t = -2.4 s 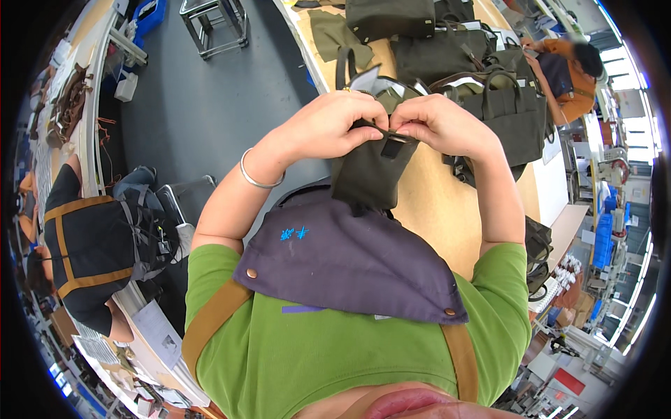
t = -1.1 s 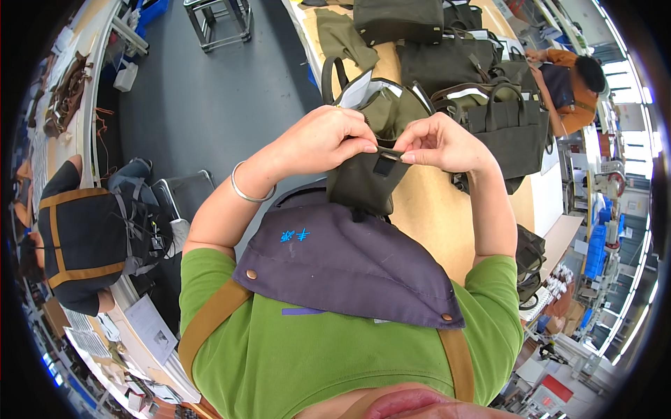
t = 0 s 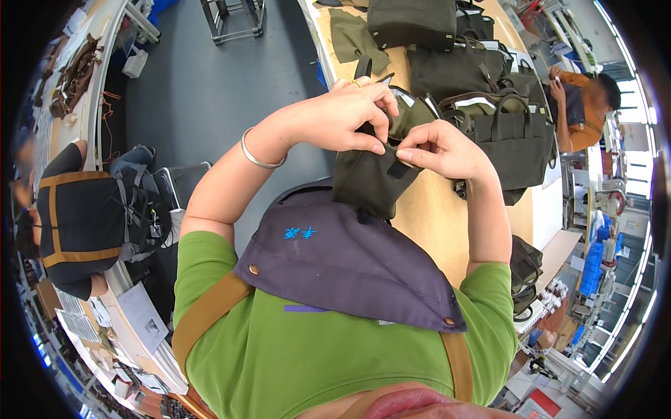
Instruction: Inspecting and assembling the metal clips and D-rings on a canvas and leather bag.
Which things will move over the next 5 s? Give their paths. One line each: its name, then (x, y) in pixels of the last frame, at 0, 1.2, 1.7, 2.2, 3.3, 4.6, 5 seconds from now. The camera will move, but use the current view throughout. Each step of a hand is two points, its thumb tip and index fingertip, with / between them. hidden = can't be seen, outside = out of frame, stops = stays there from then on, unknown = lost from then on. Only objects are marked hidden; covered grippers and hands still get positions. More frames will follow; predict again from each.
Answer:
olive green canvas bag with leather handles: (380, 155) (380, 145) (393, 149) (358, 104) (383, 130) (386, 150) (388, 151)
left hand: (375, 152)/(374, 143) (367, 139)/(370, 127) (399, 141)/(398, 119) (370, 108)/(364, 92) (325, 394)/(385, 395) (394, 151)/(392, 139) (389, 149)/(388, 137)
right hand: (402, 157)/(402, 159) (382, 173)/(390, 172) (420, 101)/(432, 84) (404, 113)/(387, 110) (386, 135)/(389, 123) (411, 126)/(404, 118) (425, 125)/(414, 120)

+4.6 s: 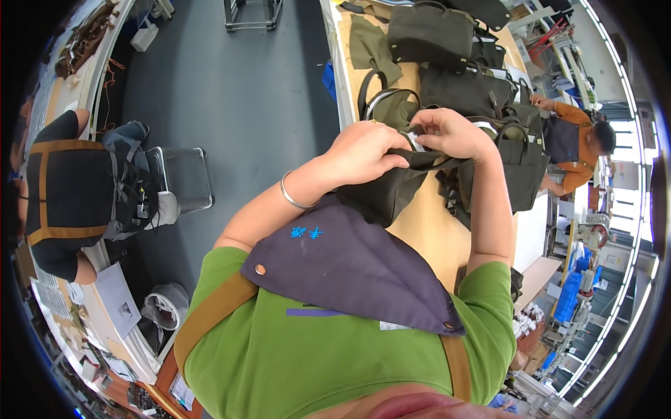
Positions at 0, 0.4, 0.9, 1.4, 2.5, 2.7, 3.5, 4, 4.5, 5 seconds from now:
olive green canvas bag with leather handles: (394, 159) (396, 160) (397, 162) (385, 162) (383, 158) (383, 158) (382, 154) stops
left hand: (404, 162)/(402, 150) (398, 159)/(399, 148) (406, 167)/(401, 156) (400, 159)/(395, 150) (401, 153)/(391, 147) stops
right hand: (421, 141)/(415, 131) (433, 141)/(424, 135) (418, 159)/(416, 157) (414, 150)/(410, 145) (413, 145)/(408, 143) (414, 146)/(410, 145) (412, 145)/(409, 147) (416, 149)/(410, 153) stops

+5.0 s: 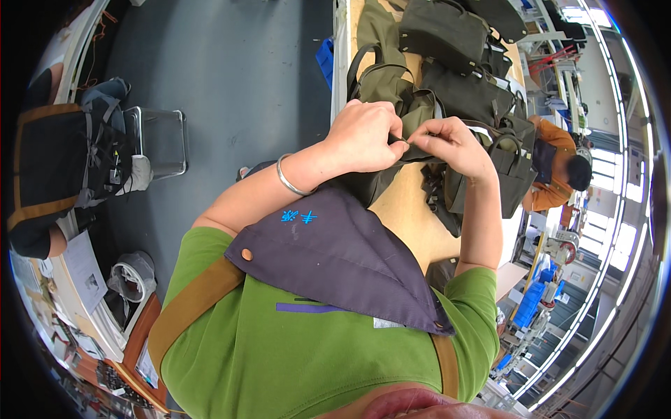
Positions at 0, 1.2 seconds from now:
left hand: (400, 148)/(389, 140) (384, 156)/(375, 136)

